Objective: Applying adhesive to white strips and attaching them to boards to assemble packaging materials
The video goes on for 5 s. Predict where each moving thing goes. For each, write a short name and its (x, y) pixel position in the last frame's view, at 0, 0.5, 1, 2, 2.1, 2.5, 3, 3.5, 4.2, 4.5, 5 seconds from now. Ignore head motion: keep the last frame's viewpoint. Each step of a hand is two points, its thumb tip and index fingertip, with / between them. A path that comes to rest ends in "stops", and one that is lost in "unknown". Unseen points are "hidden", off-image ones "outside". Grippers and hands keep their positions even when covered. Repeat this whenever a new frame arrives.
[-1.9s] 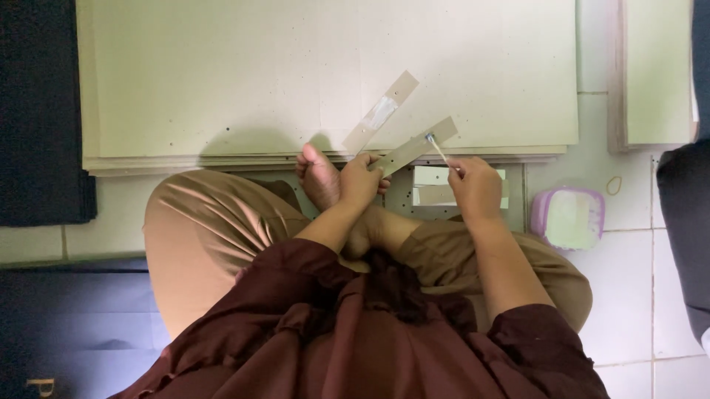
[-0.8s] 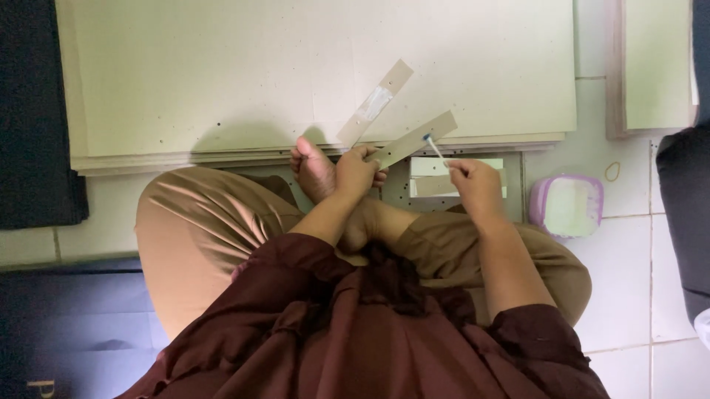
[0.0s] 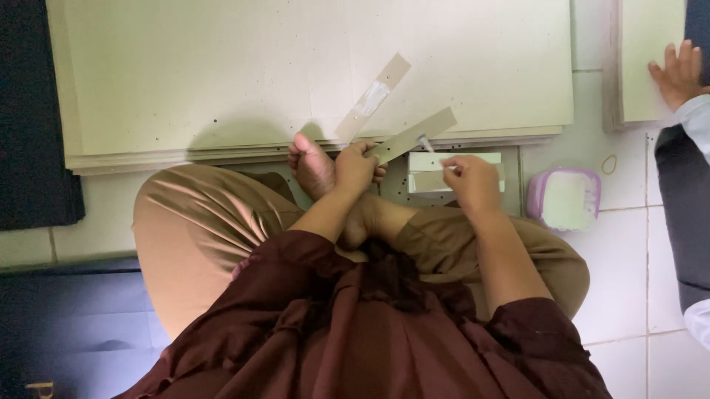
white cardboard strip with two holes: (413, 136) (413, 139) (412, 139) (413, 136) (413, 135) (412, 133) (413, 134) (407, 114) (384, 134) (302, 127) (251, 173)
white glue brush with blue bristles: (439, 160) (419, 160) (441, 150) (420, 170) (423, 168) (448, 156) (439, 149) (574, 185) (540, 196) stops
left hand: (374, 159)/(377, 148) (376, 157)/(377, 148) (377, 157)/(378, 146) (376, 155)/(378, 145) (377, 155)/(379, 145) (375, 155)/(376, 144) (374, 155)/(376, 145) (368, 151)/(372, 142) (335, 183)/(340, 169) (283, 219)/(293, 205) (268, 226)/(278, 191)
right hand: (447, 174)/(442, 168) (426, 175)/(426, 169) (444, 168)/(444, 164) (428, 180)/(428, 176) (429, 179)/(430, 175) (454, 173)/(454, 169) (441, 163)/(441, 158) (576, 202)/(581, 193) (461, 182)/(460, 156) (305, 245)/(297, 178) (285, 217)/(280, 167)

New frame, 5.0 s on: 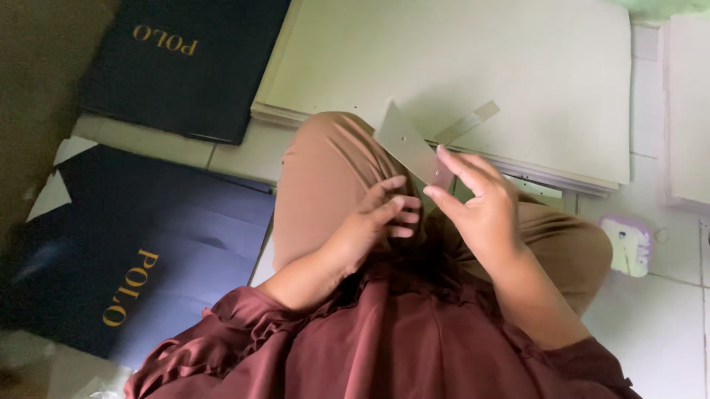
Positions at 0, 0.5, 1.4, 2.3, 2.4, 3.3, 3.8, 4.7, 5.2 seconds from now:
white cardboard strip with two holes: (413, 150) (427, 111) (371, 106) (441, 93) (450, 88) (359, 108) (339, 119) stops
large cream paperboard sheet: (455, 72) (455, 72) (455, 72) (455, 72) (455, 72) (393, 56) (384, 57) (382, 61) (388, 64)
left hand: (398, 200)/(404, 180) (311, 126)/(316, 113) (360, 85)/(384, 108) (270, 96)/(266, 97) (271, 107)/(256, 100) (304, 116)/(310, 119) (306, 122)/(311, 123) stops
right hand: (423, 190)/(437, 149) (445, 136)/(459, 101) (415, 80)/(406, 48) (456, 142)/(465, 105) (453, 142)/(461, 111) (385, 146)/(385, 117) (370, 140)/(366, 116) (369, 143)/(365, 119) (375, 130)/(372, 114)

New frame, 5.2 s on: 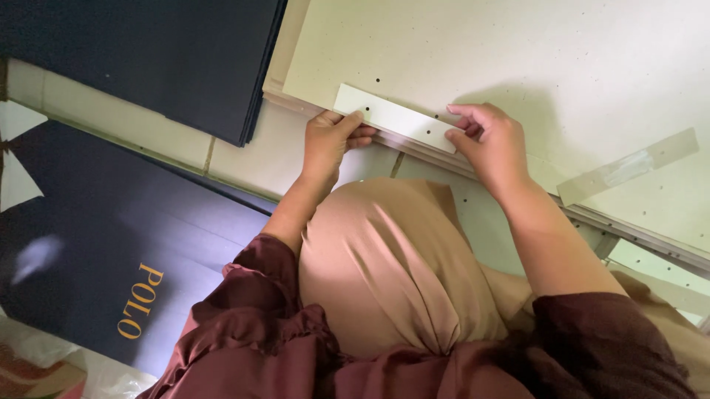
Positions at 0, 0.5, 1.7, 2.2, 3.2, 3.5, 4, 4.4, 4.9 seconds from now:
white cardboard strip with two holes: (397, 120) (397, 121) (386, 123) (384, 124) (379, 126) (382, 116) stops
large cream paperboard sheet: (516, 89) (514, 92) (502, 97) (501, 98) (499, 90) (502, 87) stops
left hand: (357, 116)/(361, 119) (357, 117)/(361, 118) (347, 118)/(349, 118) (346, 120)/(348, 120) (343, 124)/(346, 121) (345, 114)/(346, 109) (335, 102)/(339, 112) stops
right hand: (447, 138)/(449, 114) (447, 136)/(446, 126) (437, 138)/(434, 131) (436, 137)/(434, 132) (409, 153)/(401, 138) (408, 141)/(406, 132) stops

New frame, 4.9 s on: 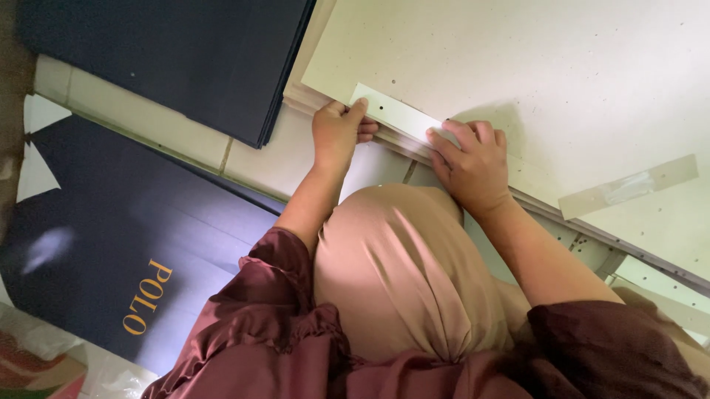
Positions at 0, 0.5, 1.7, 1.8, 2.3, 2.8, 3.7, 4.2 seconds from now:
white cardboard strip with two holes: (408, 120) (411, 118) (410, 118) (421, 120) (405, 107) (422, 118) (409, 124) (409, 124)
white cardboard strip with two holes: (628, 187) (628, 187) (628, 187) (628, 187) (628, 187) (628, 187) (633, 185) (659, 192)
large cream paperboard sheet: (525, 96) (543, 88) stops
left hand: (359, 102)/(363, 115) (390, 140)/(392, 109) (397, 148)/(413, 116) (395, 149)/(410, 111) (378, 144)/(399, 104) (380, 147)/(412, 112) (553, 213)/(561, 185) (568, 195)/(554, 197)
right hand: (431, 146)/(429, 137) (433, 145)/(431, 133) (412, 156)/(420, 100) (435, 159)/(440, 107) (406, 175)/(403, 122) (428, 174)/(429, 130) (706, 283)/outside (634, 297)/(625, 279)

